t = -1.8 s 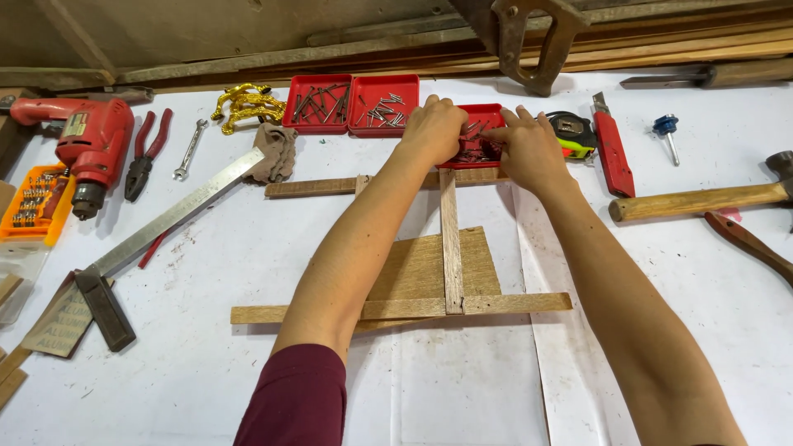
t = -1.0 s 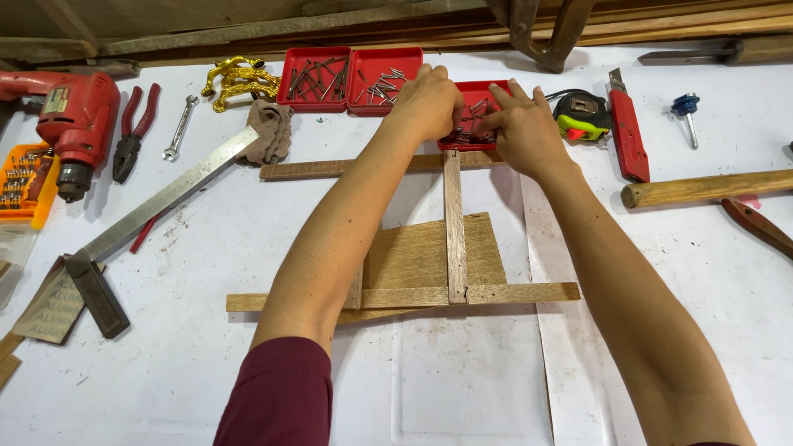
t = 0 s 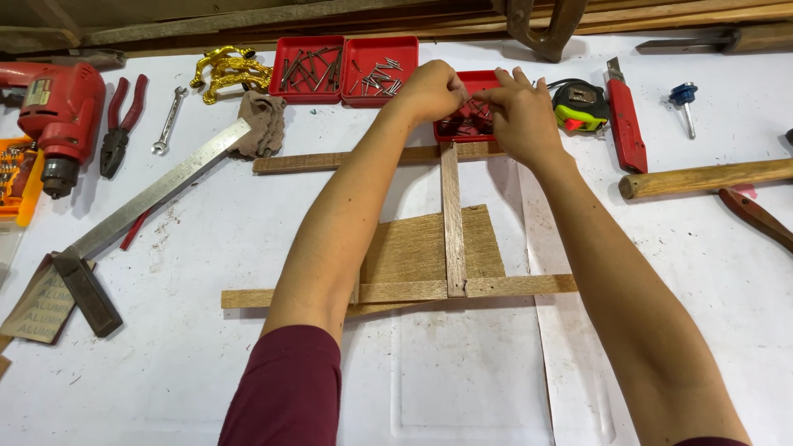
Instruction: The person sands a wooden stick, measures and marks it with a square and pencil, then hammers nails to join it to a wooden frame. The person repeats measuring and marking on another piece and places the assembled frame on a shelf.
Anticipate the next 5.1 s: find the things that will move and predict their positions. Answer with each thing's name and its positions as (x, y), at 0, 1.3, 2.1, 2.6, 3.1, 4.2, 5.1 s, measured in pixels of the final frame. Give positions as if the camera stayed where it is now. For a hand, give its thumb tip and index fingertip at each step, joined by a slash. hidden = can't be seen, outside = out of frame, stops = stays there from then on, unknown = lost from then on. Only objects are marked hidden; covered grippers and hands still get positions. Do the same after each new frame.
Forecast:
claw hammer with wooden handle: (726, 175) (726, 175) (726, 175) (726, 175) (717, 186) (659, 183) (355, 230)
small metal nail: (468, 98) (481, 96) (585, 232) (749, 227) outside outside (383, 278)
left hand: (464, 97)/(462, 101) (474, 95)/(474, 94) (580, 225)/(567, 226) (740, 229)/(755, 217) (772, 212)/outside (778, 199)/(753, 169) (367, 282)/(344, 266)
right hand: (496, 109)/(476, 93) (473, 105)/(481, 93) (581, 239)/(586, 229) (760, 241)/(765, 228) outside outside (394, 287)/(391, 277)

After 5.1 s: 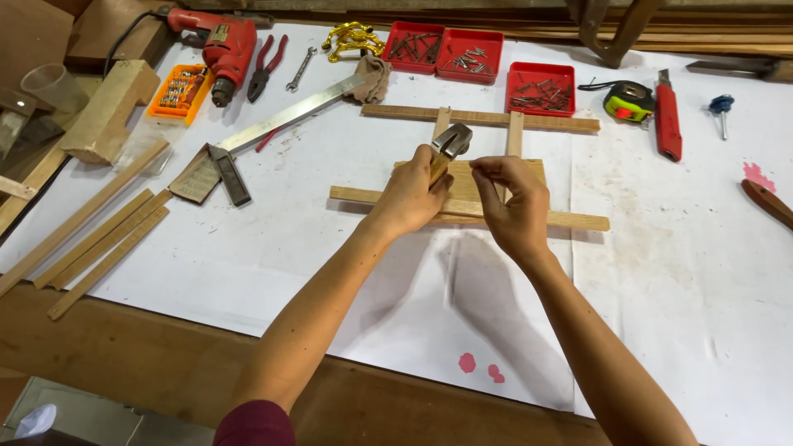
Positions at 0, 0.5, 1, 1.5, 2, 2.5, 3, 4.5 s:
claw hammer with wooden handle: (439, 159) (411, 171) (411, 171) (413, 173) (414, 175) (414, 177) (413, 177) (408, 167)
small metal nail: (471, 165) (425, 182) (420, 184) (416, 184) (417, 183) hidden hidden (421, 185)
left hand: (452, 179)/(435, 169) (408, 190)/(405, 173) (407, 188)/(402, 176) (408, 190)/(404, 176) (410, 190)/(406, 176) (410, 193)/(405, 181) (411, 191)/(404, 184) (401, 173)/(391, 167)
right hand: (478, 172)/(477, 164) (431, 188)/(427, 176) (433, 189)/(425, 177) (428, 188)/(422, 176) (424, 187)/(421, 174) (423, 191)/(427, 178) (423, 188)/(431, 174) (425, 186)/(440, 175)

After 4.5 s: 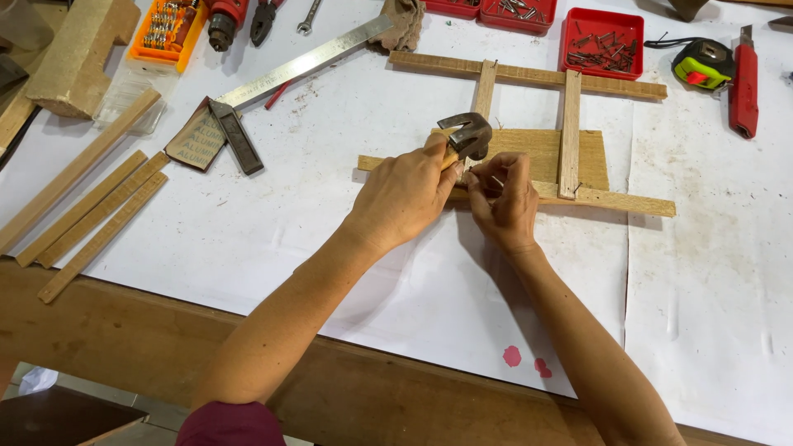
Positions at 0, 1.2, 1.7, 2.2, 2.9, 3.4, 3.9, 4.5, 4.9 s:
left hand: (455, 166)/(438, 154) (453, 178)/(438, 171) (455, 176)/(441, 160) (457, 162)/(439, 150) (450, 171)/(433, 154) (455, 160)/(435, 152) (458, 171)/(441, 166) (457, 164)/(439, 142) (452, 160)/(437, 151)
right hand: (472, 174)/(493, 164) (476, 180)/(497, 146) (474, 176)/(477, 171) stops

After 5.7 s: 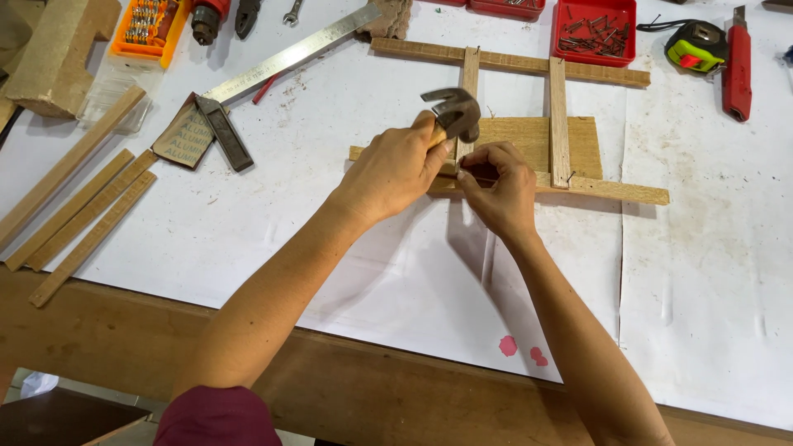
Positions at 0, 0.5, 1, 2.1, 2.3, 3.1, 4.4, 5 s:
claw hammer with wooden handle: (441, 130) (442, 130) (440, 142) (439, 138) (441, 150) (433, 155) (421, 143) (424, 139)
left hand: (446, 143)/(429, 136) (446, 143)/(429, 139) (443, 155)/(430, 136) (444, 149)/(425, 149) (442, 162)/(427, 148) (439, 166)/(425, 150) (412, 186)/(412, 157) (422, 187)/(418, 157)
right hand: (463, 174)/(467, 165) (462, 173)/(468, 165) (464, 175)/(468, 167) (463, 175)/(467, 166) (464, 176)/(469, 166) (462, 180)/(468, 168) (479, 187)/(482, 170) (476, 189)/(479, 167)

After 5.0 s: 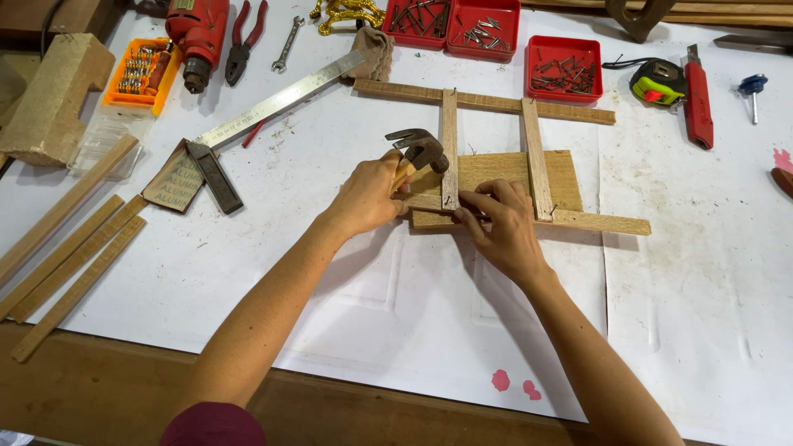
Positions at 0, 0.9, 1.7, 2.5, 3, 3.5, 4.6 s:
claw hammer with wooden handle: (406, 167) (426, 146) (435, 151) (423, 175) (430, 170) (425, 169) (424, 176)
left hand: (406, 213)/(401, 185) (445, 186)/(421, 168) (459, 182)/(439, 148) (429, 186)/(412, 183) (435, 182)/(416, 174) (433, 183)/(414, 177) (432, 187)/(414, 187)
right hand: (458, 213)/(460, 193) (517, 183)/(533, 170) (528, 177)/(540, 153) (448, 208)/(454, 193) (446, 208)/(457, 195) (447, 208)/(454, 184) (448, 206)/(456, 181)

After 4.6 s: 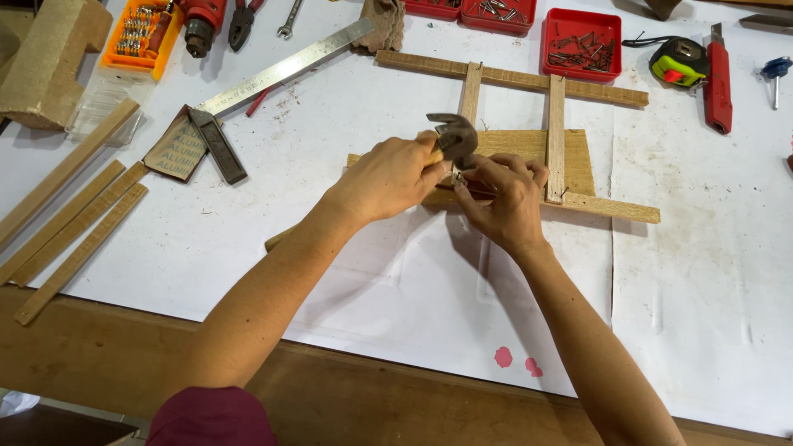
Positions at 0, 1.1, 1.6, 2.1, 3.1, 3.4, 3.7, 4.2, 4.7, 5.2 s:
claw hammer with wooden handle: (437, 154) (412, 188) (441, 208) (534, 204) outside outside outside outside outside outside
ladder-shaped wooden frame: (511, 134) (515, 140) (533, 161) stops
left hand: (445, 165)/(426, 165) (436, 190)/(423, 187) (494, 221)/(490, 197) (606, 227)/(612, 204) outside outside outside outside outside (679, 138)/(682, 123)
right hand: (460, 187)/(470, 161) (460, 202)/(475, 168) (512, 222)/(522, 185) (635, 238)/(646, 198) outside outside outside outside outside (692, 162)/(711, 122)

